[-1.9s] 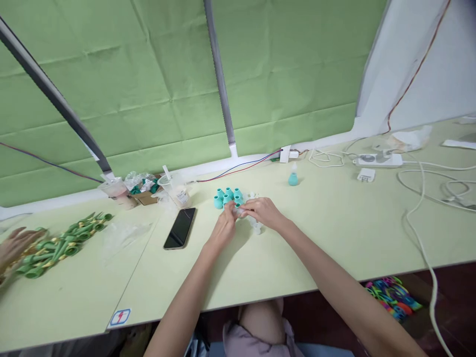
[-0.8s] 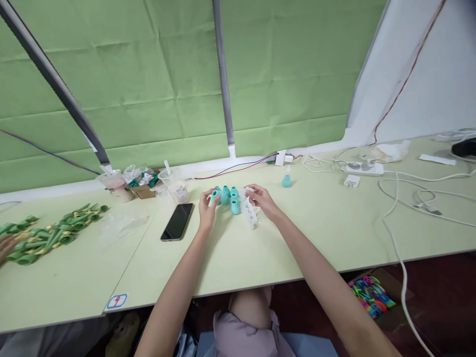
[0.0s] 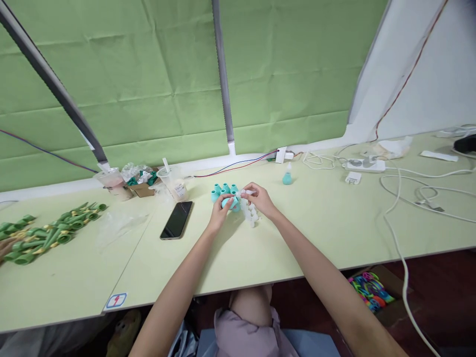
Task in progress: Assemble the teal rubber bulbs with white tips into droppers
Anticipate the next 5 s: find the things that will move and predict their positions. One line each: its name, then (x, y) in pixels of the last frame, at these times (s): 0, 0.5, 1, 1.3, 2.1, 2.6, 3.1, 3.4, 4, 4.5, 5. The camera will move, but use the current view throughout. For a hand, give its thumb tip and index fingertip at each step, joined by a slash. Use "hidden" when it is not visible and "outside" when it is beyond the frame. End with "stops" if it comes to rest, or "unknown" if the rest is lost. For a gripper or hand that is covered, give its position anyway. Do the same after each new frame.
teal rubber bulb: (228, 203) (228, 206) (226, 205) (228, 205) (230, 205) (231, 200) (255, 187) (256, 191) (284, 181) (292, 181) (293, 183)
white dropper tip: (242, 194) (240, 201) (238, 200) (237, 201) (240, 202) (235, 188) (258, 175) (260, 178) (288, 172) (292, 172) (295, 173)
left hand: (232, 198)/(234, 196) (238, 205)/(232, 201) (238, 205)/(233, 200) (239, 207)/(234, 197) (238, 205)/(237, 201) (222, 195)/(222, 188) (196, 192)/(197, 190) (203, 192)/(204, 191) (206, 193)/(208, 193) (208, 193)/(206, 190) (210, 194)/(208, 190)
right hand: (241, 195)/(244, 193) (237, 202)/(240, 199) (236, 203)/(238, 200) (235, 204)/(238, 202) (240, 205)/(239, 202) (229, 207)/(228, 198) (253, 186)/(253, 185) (255, 189)/(255, 188) (283, 183)/(286, 179) (290, 184)/(293, 180) (261, 201)/(257, 194)

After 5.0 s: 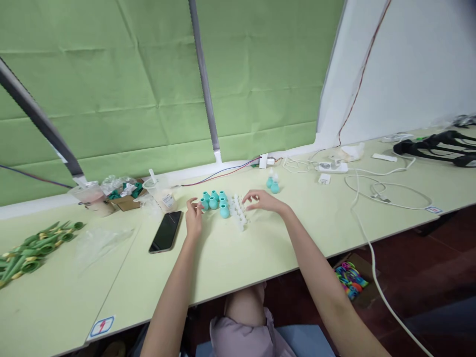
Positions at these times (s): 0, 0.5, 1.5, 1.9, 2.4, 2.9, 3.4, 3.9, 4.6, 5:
white dropper tip: (242, 226) (237, 216) (224, 205) (225, 206) (248, 228) (244, 225) (243, 225) (241, 224) (230, 211) (223, 206)
left hand: (200, 203)/(198, 199) (213, 205)/(209, 197) (225, 209)/(224, 202) (226, 209)/(226, 204) (247, 234)/(250, 227) (242, 226)/(245, 223) (241, 229)/(242, 225) (242, 228)/(245, 221) (231, 214)/(231, 208) (226, 208)/(223, 200)
right hand: (249, 206)/(245, 200) (233, 218)/(230, 213) (252, 222)/(249, 221) (251, 216)/(250, 217) (251, 204)/(248, 205) (248, 220)/(242, 216) (248, 220)/(246, 220) (245, 209)/(243, 208) (234, 209)/(232, 208) (233, 206)/(233, 206)

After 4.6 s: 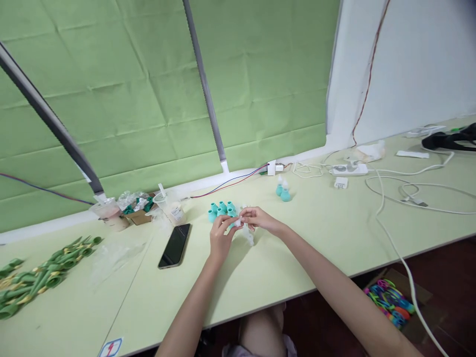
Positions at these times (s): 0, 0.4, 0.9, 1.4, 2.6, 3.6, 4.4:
left hand: (239, 225)/(239, 219) (233, 219)/(230, 211) (236, 224)/(237, 210) (232, 222)/(235, 210) (229, 228)/(238, 220) (233, 229)/(240, 218) (238, 231)/(243, 218)

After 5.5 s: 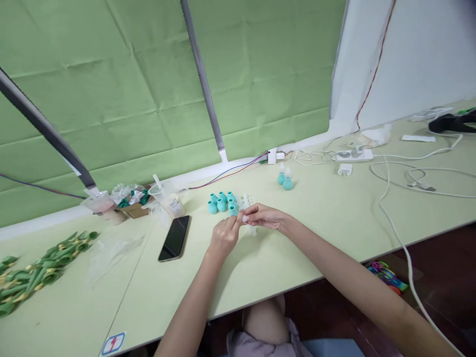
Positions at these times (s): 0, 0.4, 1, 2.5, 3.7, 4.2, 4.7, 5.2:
white dropper tip: (245, 218) (240, 211) (207, 203) (241, 209) (237, 207) (237, 210) (236, 211) (242, 212)
small translucent cap: hidden (244, 211) (273, 184) (279, 201) stops
left hand: (239, 221)/(244, 210) (239, 216)/(239, 203) (218, 209)/(214, 196) (241, 217)/(237, 202) (235, 213)/(237, 203) (235, 214)/(239, 206) (233, 214)/(237, 206) (234, 218)/(241, 208)
right hand: (245, 220)/(242, 217) (242, 215)/(237, 213) (272, 186)/(272, 180) (244, 209)/(243, 207) (243, 206)/(244, 206) (241, 209)/(241, 209) (241, 210)/(239, 208) (245, 213)/(236, 208)

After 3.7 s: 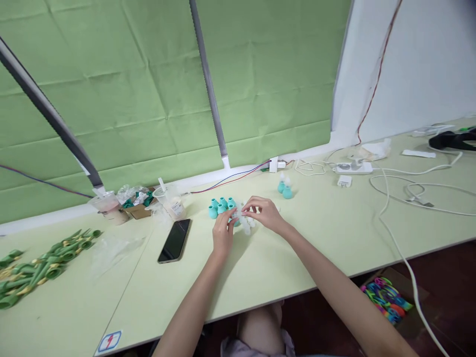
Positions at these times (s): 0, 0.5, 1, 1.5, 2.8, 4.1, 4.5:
white dropper tip: (237, 213) (236, 216) (236, 217) (242, 218) (236, 208) (225, 210) (231, 213)
small translucent cap: (278, 209) (278, 209) (278, 209) (278, 209) (278, 209) (277, 207) (249, 205)
left hand: (234, 218)/(236, 209) (235, 219)/(238, 212) (233, 219)/(237, 211) (233, 223)/(241, 214) (237, 217)/(229, 202) (228, 212)/(226, 206) (235, 215)/(235, 211)
right hand: (243, 212)/(243, 212) (240, 215)/(240, 215) (240, 216)/(239, 214) (244, 219)/(236, 214) (240, 210)/(238, 196) (278, 209)/(275, 205) (251, 205)/(247, 203)

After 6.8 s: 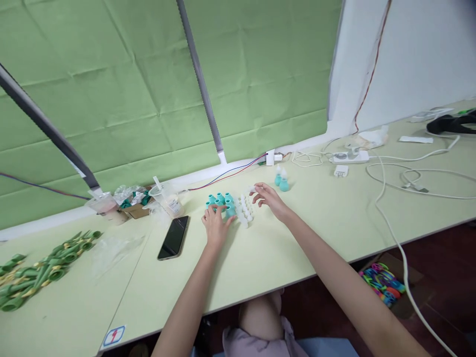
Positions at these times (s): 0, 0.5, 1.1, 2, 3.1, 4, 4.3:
teal rubber bulb: (231, 210) (226, 211) (225, 212) (227, 219) (223, 212) (261, 196) (280, 187)
white dropper tip: (253, 190) (243, 199) (246, 200) (243, 214) (240, 200) (265, 182) (280, 175)
left hand: (233, 216)/(225, 206) (229, 216)/(226, 206) (236, 213)/(234, 206) (239, 218)/(236, 213) (226, 210)/(223, 196) (208, 206)/(204, 200) (207, 206)/(203, 200)
right hand: (255, 188)/(253, 189) (247, 197)/(243, 196) (243, 205)/(241, 201) (244, 217)/(245, 215) (240, 209)/(241, 186) (258, 193)/(261, 191) (277, 189)/(281, 183)

